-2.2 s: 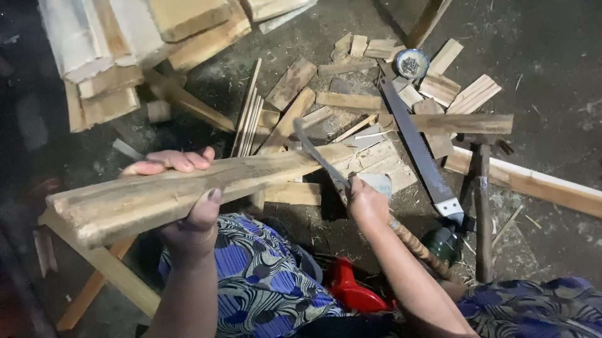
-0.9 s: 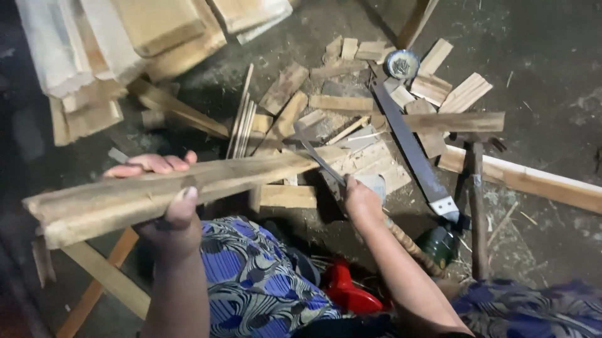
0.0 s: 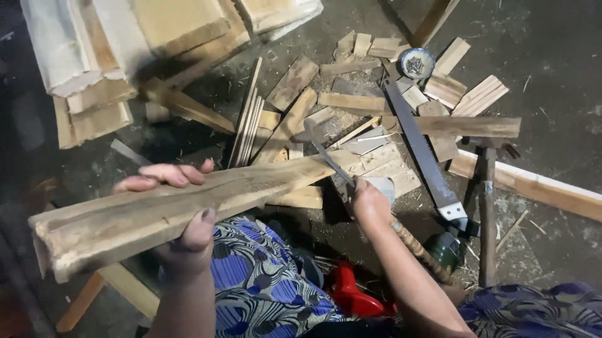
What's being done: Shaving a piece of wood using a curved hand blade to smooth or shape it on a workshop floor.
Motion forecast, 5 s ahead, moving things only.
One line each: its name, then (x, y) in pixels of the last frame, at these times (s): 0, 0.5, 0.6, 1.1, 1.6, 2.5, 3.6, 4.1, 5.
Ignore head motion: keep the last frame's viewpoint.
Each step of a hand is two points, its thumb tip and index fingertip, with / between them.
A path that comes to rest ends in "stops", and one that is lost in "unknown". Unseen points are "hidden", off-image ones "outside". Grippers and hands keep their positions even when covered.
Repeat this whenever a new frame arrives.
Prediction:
long pale wooden plank: (196, 200) (204, 209) (201, 210) (214, 192) (206, 169) (204, 174) (201, 178) (200, 174) (229, 151)
curved hand blade with long wooden handle: (345, 177) (348, 177) (343, 175) (372, 164) (354, 178) (356, 179) stops
left hand: (207, 210)/(155, 191) (217, 211)/(164, 194) (219, 222)/(167, 193) (235, 205)/(182, 167) (213, 172)/(162, 152) (208, 170)/(156, 151) (207, 179)/(155, 159) (201, 176)/(150, 154) (201, 159)/(185, 133)
right hand: (362, 191)/(356, 181) (356, 188)/(355, 167) (361, 201)/(346, 156) (378, 173)/(372, 157) (369, 190)/(363, 193) (367, 194)/(366, 196) (367, 186)/(366, 195) (369, 191)/(364, 196) (370, 193)/(365, 193)

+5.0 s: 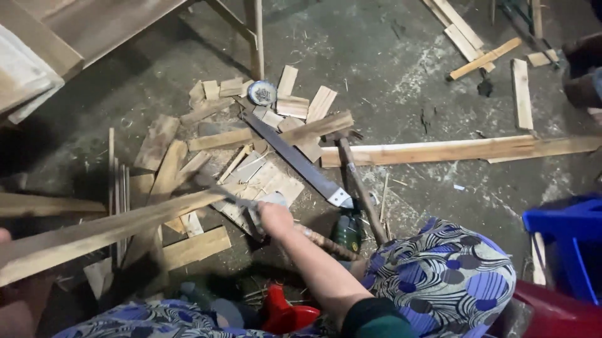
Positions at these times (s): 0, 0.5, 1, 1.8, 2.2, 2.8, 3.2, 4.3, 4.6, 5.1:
long pale wooden plank: (80, 235) outside outside outside outside outside outside outside outside outside
curved hand blade with long wooden handle: (246, 203) (254, 200) (240, 204) (233, 202) (232, 200) (220, 208) (221, 206) (233, 201) (224, 210) (224, 202)
left hand: (42, 258)/(7, 238) outside outside outside outside outside outside outside outside outside
right hand: (261, 213)/(259, 215) (268, 211)/(268, 215) (250, 214)/(256, 215) (255, 211)/(252, 207) (250, 215)/(252, 210) (244, 216)/(243, 215) (240, 214)/(240, 215) (255, 211)/(252, 211) (239, 210)/(244, 225) (242, 207)/(244, 215)

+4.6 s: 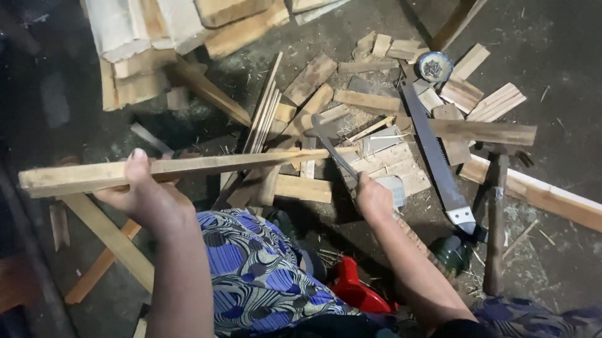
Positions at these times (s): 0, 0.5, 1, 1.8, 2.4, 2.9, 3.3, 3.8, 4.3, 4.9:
long pale wooden plank: (186, 167) (189, 169) (188, 171) (187, 172) (187, 172) (186, 176) (185, 180) (200, 198) (210, 212) (215, 212)
curved hand blade with long wooden handle: (350, 169) (356, 162) (357, 164) (363, 165) (353, 166) (345, 176) (325, 190) (324, 195) (340, 189) (343, 191)
left hand: (138, 157)/(90, 168) (139, 162)/(102, 172) (143, 163)/(104, 174) (145, 166)/(108, 174) (142, 164)/(101, 174) (156, 166)/(132, 157) (164, 175)/(127, 155) (203, 201)/(155, 179) (219, 220)/(165, 194) (228, 214)/(169, 198)
right hand: (365, 177)/(360, 193) (371, 176)/(367, 183) (375, 175)/(369, 190) (381, 183)/(376, 184) (366, 185)/(365, 182) (359, 195)/(357, 195) (346, 201)/(345, 200) (347, 206)/(343, 203) (360, 210)/(352, 204) (352, 214)/(354, 206)

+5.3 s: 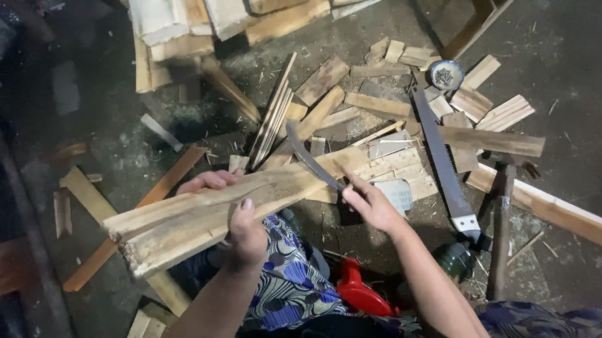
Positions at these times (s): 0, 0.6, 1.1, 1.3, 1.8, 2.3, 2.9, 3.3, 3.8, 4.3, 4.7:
long pale wooden plank: (240, 200) (234, 196) (233, 194) (233, 193) (224, 180) (218, 176) (224, 176) (224, 177) (227, 183) stops
curved hand blade with long wooden handle: (332, 181) (337, 185) (334, 182) (334, 182) (341, 179) (341, 190) (344, 188) (337, 192) (351, 186) (349, 188) (353, 183)
left hand: (252, 199)/(197, 183) (244, 191)/(193, 180) (239, 190)/(186, 182) (241, 190)/(190, 177) (228, 173)/(188, 161) (222, 171)/(178, 155) (225, 175)/(176, 157) (226, 180)/(177, 156) (229, 177)/(185, 166) (232, 180)/(182, 163) (227, 176)/(179, 157)
right hand: (345, 191)/(341, 174) (345, 197)/(341, 166) (339, 194)/(333, 171) (336, 196)/(331, 174) (342, 196)/(345, 175) (356, 206)/(356, 200) (356, 206)/(358, 199) (351, 208)/(352, 204) (359, 204)/(362, 196) (367, 206)/(363, 199) (371, 203)/(366, 197)

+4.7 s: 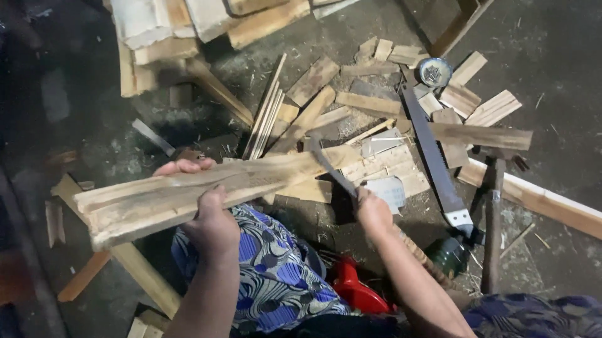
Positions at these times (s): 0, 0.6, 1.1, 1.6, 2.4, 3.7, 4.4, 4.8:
long pale wooden plank: (218, 187) (215, 183) (213, 184) (214, 184) (210, 180) (208, 178) (208, 171) (209, 164)
curved hand blade with long wooden handle: (346, 184) (340, 190) (345, 187) (359, 179) (350, 180) (337, 184) (354, 178) (338, 182)
left hand: (218, 182)/(169, 164) (220, 182)/(171, 163) (217, 184)/(168, 163) (208, 174)/(170, 160) (205, 177)/(164, 156) (204, 177)/(161, 158) (198, 172)/(161, 156) (193, 160)/(153, 147)
right hand: (365, 203)/(360, 197) (351, 206)/(352, 202) (357, 202)/(357, 197) (370, 196)/(370, 196) (358, 198)/(361, 196) (352, 199)/(349, 196) (367, 198)/(365, 192) (351, 198)/(351, 192)

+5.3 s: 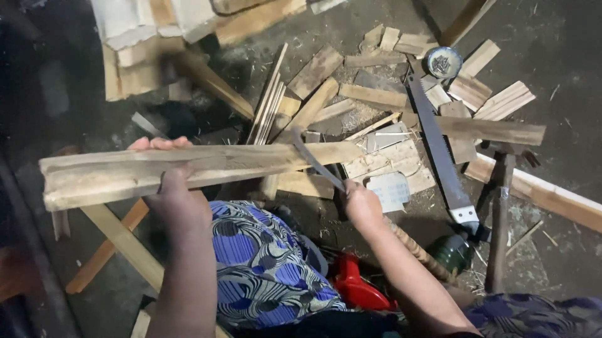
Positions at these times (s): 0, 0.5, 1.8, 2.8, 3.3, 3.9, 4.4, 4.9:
long pale wooden plank: (199, 166) (204, 169) (209, 180) (215, 199) (214, 202) (201, 208) (202, 209) (203, 190)
curved hand blade with long wooden handle: (335, 180) (336, 180) (347, 174) (346, 179) (341, 175) (336, 170) (337, 166) (411, 160)
left hand: (192, 167)/(148, 147) (198, 175)/(150, 148) (205, 179)/(153, 158) (217, 204)/(173, 185) (217, 200)/(164, 186) (197, 204)/(160, 190) (202, 206)/(164, 191) (191, 194)/(139, 166)
right hand: (348, 195)/(347, 192) (346, 194)/(346, 191) (365, 190)/(360, 186) (363, 195)/(354, 190) (338, 184)/(347, 173) (341, 179)/(337, 162) (340, 178)/(340, 161) (407, 174)/(426, 159)

